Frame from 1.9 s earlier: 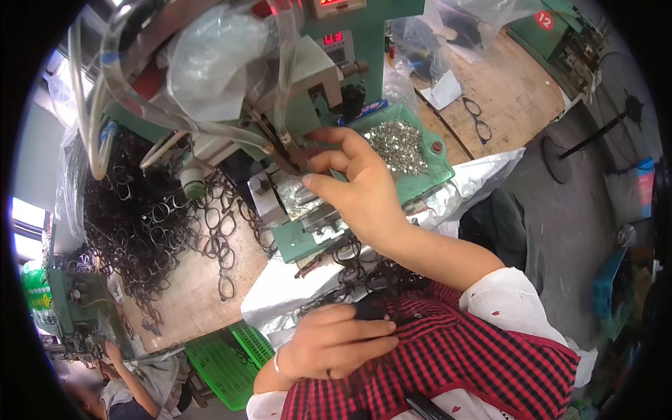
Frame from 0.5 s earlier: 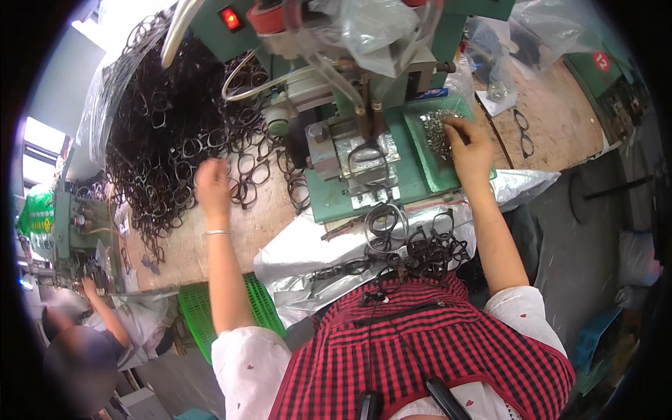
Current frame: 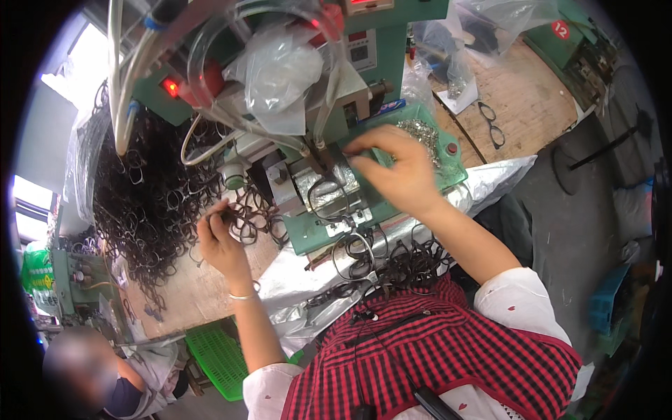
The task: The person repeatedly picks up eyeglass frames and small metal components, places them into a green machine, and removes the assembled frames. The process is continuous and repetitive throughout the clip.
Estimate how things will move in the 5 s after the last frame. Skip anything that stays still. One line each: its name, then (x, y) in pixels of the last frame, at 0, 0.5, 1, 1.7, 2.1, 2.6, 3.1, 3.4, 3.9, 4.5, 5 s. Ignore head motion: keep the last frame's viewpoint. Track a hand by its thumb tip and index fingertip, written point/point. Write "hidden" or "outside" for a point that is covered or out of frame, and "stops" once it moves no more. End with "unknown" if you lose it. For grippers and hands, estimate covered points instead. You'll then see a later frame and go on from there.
dark eyeglass frame: (237, 220) (365, 341) (340, 213) (342, 222) (342, 222) (342, 222) hidden hidden hidden hidden hidden
dark eyeglass frame: hidden hidden (201, 238) (201, 238) (208, 227) (231, 227) (359, 327) (337, 202) (340, 219) stops
left hand: (213, 217)/(221, 207) (382, 368)/(372, 338) (373, 248)/(367, 243) (187, 232)/(184, 224) (204, 232)/(204, 230) (216, 227)/(219, 218) (366, 330)/(378, 317) (350, 242)/(354, 228) (304, 257)/(297, 243) (206, 225)/(202, 216) (206, 200)/(212, 198)
right hand: (358, 161)/(355, 148) (323, 173)/(328, 134) (434, 160)/(438, 136) (403, 144)/(404, 139) (460, 173)/(463, 165) (342, 166)/(346, 144) (330, 178)/(338, 129) (423, 143)/(425, 124) (416, 150)/(421, 145) (407, 140)/(407, 132) (405, 170)/(401, 159)

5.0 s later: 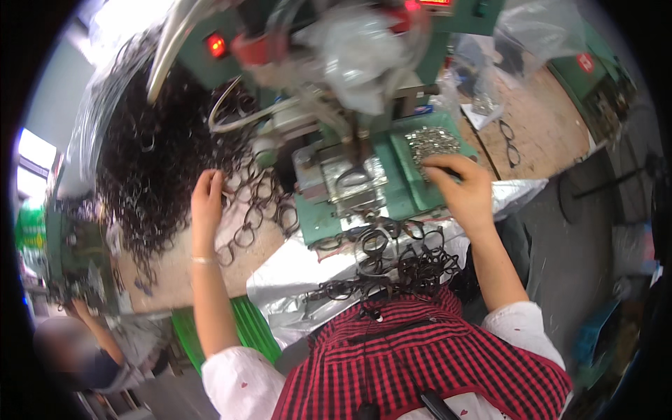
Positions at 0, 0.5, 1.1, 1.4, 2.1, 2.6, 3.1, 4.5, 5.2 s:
dark eyeglass frame: (231, 191) (222, 207) (367, 199) (367, 210) (367, 210) (367, 210) (367, 210) hidden hidden
dark eyeglass frame: hidden hidden (218, 218) (218, 218) (218, 218) (219, 217) (221, 218) (365, 212) (365, 212)
left hand: (218, 175)/(224, 175) (219, 201)/(217, 179) (371, 230)/(380, 218) (332, 220)/(333, 206) (286, 168)/(280, 162) (229, 234)/(224, 224) (219, 227)/(216, 229) (217, 208)/(212, 213) (226, 188)/(228, 183)
right hand: (430, 174)/(427, 163) (362, 159)/(373, 133) (456, 155)/(462, 139) (437, 162)/(442, 157) (445, 152)/(444, 145) (400, 157)/(399, 144) (362, 162)/(372, 128) (443, 153)/(445, 149) (450, 175)/(448, 165)

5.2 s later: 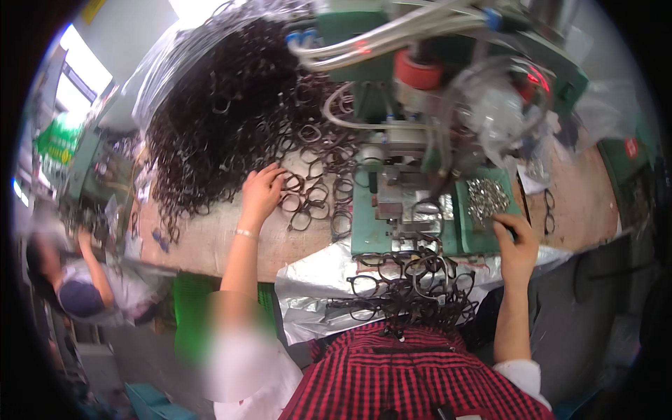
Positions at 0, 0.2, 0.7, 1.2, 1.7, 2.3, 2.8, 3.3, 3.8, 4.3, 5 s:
dark eyeglass frame: (284, 187) (280, 184) (329, 142) (418, 227) (427, 226) (506, 219) (572, 191) (561, 186) stops
dark eyeglass frame: hidden hidden hidden hidden hidden hidden (292, 180) (325, 216) (426, 229) (426, 240) (426, 240)
dark eyeglass frame: hidden hidden hidden hidden hidden hidden hidden hidden (315, 213) (315, 213) (286, 224)
left hand: (280, 179)/(282, 174) (278, 182)/(280, 177) (349, 173)/(353, 153) (422, 263)/(437, 251) (423, 262)/(439, 250) (443, 283)/(458, 272) (288, 169)/(279, 170) (326, 224)/(337, 222) (416, 264)/(426, 257) (407, 339)/(411, 287) (283, 213)/(278, 210)
right hand: (495, 225)/(496, 215) (451, 192)/(460, 169) (433, 196)/(448, 162) (498, 196)/(506, 179) (482, 206)/(488, 198) (495, 234)/(495, 209) (570, 198)/(572, 197) (484, 211)/(491, 208) (472, 198)/(474, 189) (482, 189)/(483, 180) (500, 225)/(501, 216)

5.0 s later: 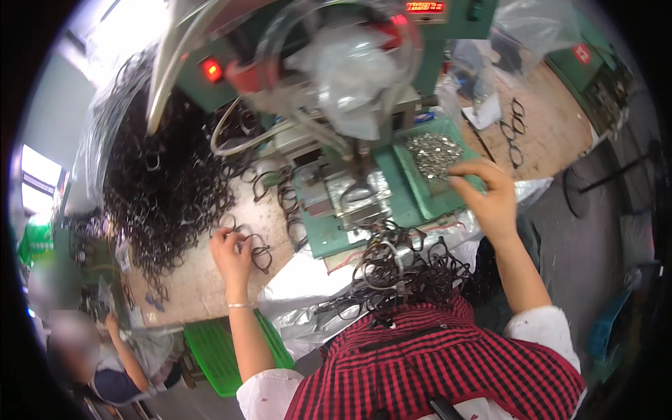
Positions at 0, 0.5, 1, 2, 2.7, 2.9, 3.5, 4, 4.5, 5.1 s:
dark eyeglass frame: (252, 248) (240, 260) (364, 271) (367, 229) (367, 229) (367, 229) hidden hidden hidden hidden
dark eyeglass frame: hidden hidden (248, 247) (248, 247) (237, 246) (257, 225) (360, 295) (375, 224) stops
left hand: (245, 239)/(240, 238) (217, 250)/(237, 240) (370, 278)/(383, 265) (411, 337)/(417, 312) (222, 231)/(225, 225) (235, 216)/(242, 209) (369, 306)/(381, 293) (374, 252)/(389, 236) (209, 199)/(209, 196) (211, 215)/(219, 218)
right hand: (454, 181)/(452, 171) (369, 174)/(377, 139) (415, 155)/(414, 124) (433, 157)/(433, 149) (444, 181)/(442, 172) (380, 165)/(384, 144) (383, 187)/(385, 141) (437, 159)/(440, 147) (428, 147)/(429, 139) (447, 162)/(446, 154)

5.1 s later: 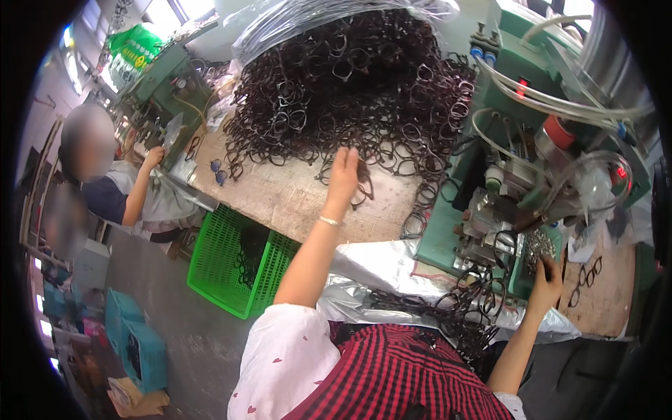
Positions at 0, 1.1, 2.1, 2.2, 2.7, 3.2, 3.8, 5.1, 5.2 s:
dark eyeglass frame: (361, 183) (457, 266) (485, 259) (485, 259) (485, 259) hidden hidden hidden hidden
dark eyeglass frame: hidden (423, 199) (336, 182) (355, 194) (352, 184) (377, 196) (476, 267) (501, 262) (501, 262)
left hand: (345, 153)/(347, 160) (486, 257)/(495, 257) (359, 175)/(348, 173) (363, 177)/(355, 179) (239, 146)/(247, 150) (371, 174)/(370, 170) (488, 260)/(499, 258) (365, 187)/(364, 181) (364, 184)/(365, 179)
right hand: (539, 260)/(542, 254) (517, 259)/(540, 238) (541, 250)/(544, 246) (540, 248)/(542, 244) (537, 266)/(542, 258) (506, 229)/(525, 215) (518, 248)/(543, 227) (539, 259)/(542, 253) (540, 265)/(543, 260)

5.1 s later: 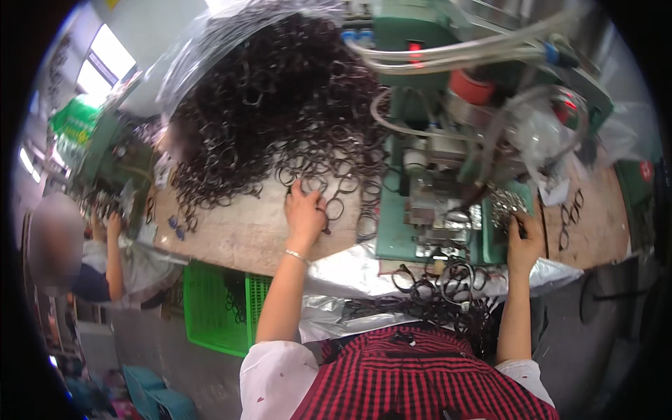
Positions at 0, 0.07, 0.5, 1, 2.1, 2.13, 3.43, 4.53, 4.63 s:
dark eyeglass frame: (304, 186) (303, 184) (222, 216) (390, 166) (459, 247) (459, 247) (459, 247) hidden hidden
dark eyeglass frame: hidden hidden hidden hidden hidden hidden (350, 219) (453, 244) (453, 244)
left hand: (318, 200)/(315, 194) (316, 197)/(315, 192) (224, 187)/(234, 187) (394, 179)/(392, 169) (331, 185)/(330, 167) (317, 174)/(317, 155) (381, 204)/(392, 211) (392, 252)/(390, 245) (306, 196)/(306, 194)
right hand: (515, 221)/(517, 215) (518, 227)/(521, 222) (521, 233)/(525, 224) (463, 205)/(480, 178) (518, 216)/(521, 211) (519, 212)/(521, 207) (474, 204)/(494, 181) (514, 219)/(517, 215) (516, 219)/(518, 213)

